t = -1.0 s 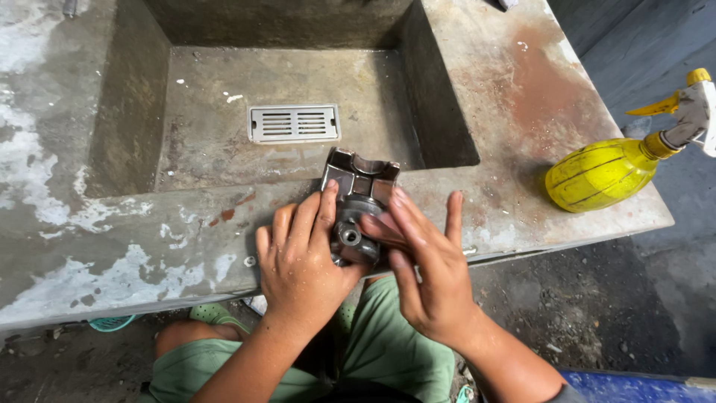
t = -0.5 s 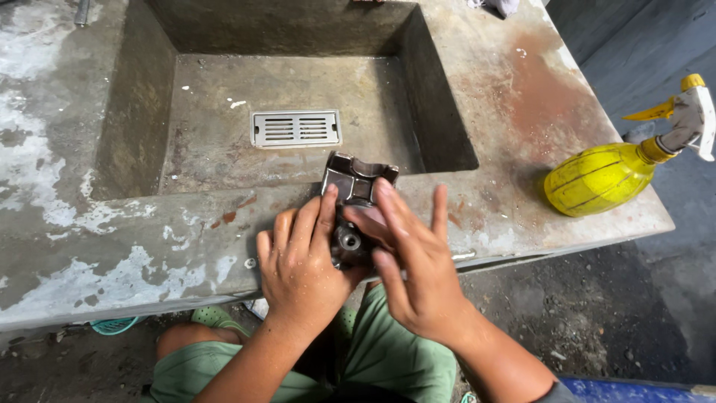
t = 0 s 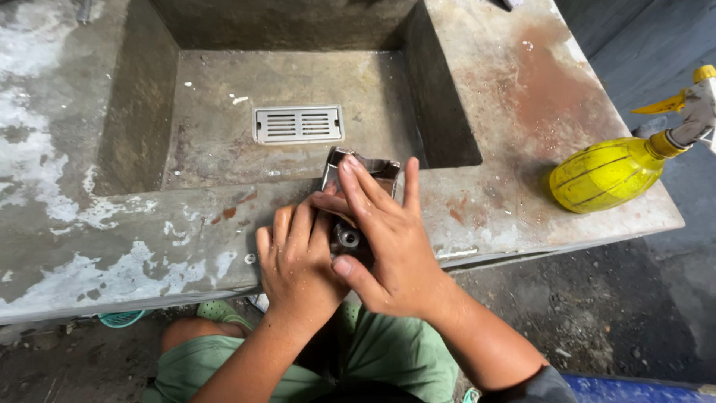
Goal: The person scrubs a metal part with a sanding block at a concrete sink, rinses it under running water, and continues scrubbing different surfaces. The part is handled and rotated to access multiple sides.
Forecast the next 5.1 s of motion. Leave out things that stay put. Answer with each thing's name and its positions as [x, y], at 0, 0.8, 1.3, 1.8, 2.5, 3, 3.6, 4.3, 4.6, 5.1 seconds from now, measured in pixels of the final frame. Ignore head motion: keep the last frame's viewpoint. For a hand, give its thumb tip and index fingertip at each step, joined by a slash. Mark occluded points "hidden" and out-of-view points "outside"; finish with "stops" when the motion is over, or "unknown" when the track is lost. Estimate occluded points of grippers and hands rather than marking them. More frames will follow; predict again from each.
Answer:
reddish-brown sandpaper piece: [333, 206] [319, 197] [342, 204] [373, 239] [373, 236] [387, 245] [388, 244] [384, 247] [388, 246] [393, 246]
left hand: [349, 234]/[330, 191] [356, 237]/[329, 194] [366, 245]/[329, 187] [372, 252]/[331, 184] [372, 250]/[329, 186] [379, 250]/[331, 181] [373, 252]/[332, 183] [367, 244]/[335, 182] stops
right hand: [333, 259]/[349, 164] [320, 275]/[349, 160] [332, 301]/[373, 177] [348, 317]/[395, 191] [339, 318]/[395, 192] [356, 331]/[412, 208] [362, 340]/[409, 212] [355, 338]/[405, 216] [325, 309]/[356, 193] [337, 323]/[372, 216]

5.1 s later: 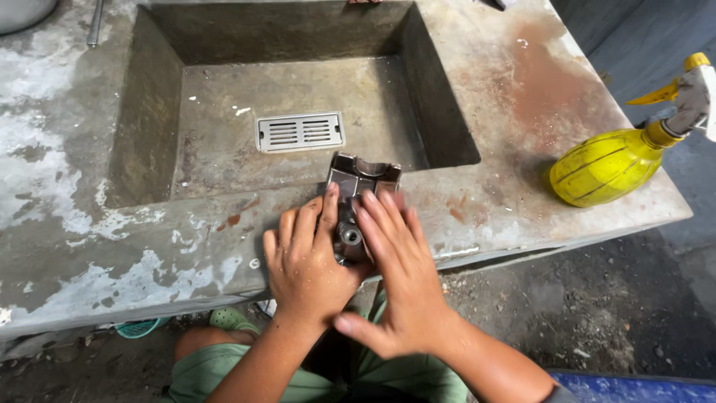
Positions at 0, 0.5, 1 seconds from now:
reddish-brown sandpaper piece: [392, 245] [397, 244] [399, 226]
right hand: [340, 323]/[370, 216] [353, 330]/[379, 226] [355, 318]/[381, 218]

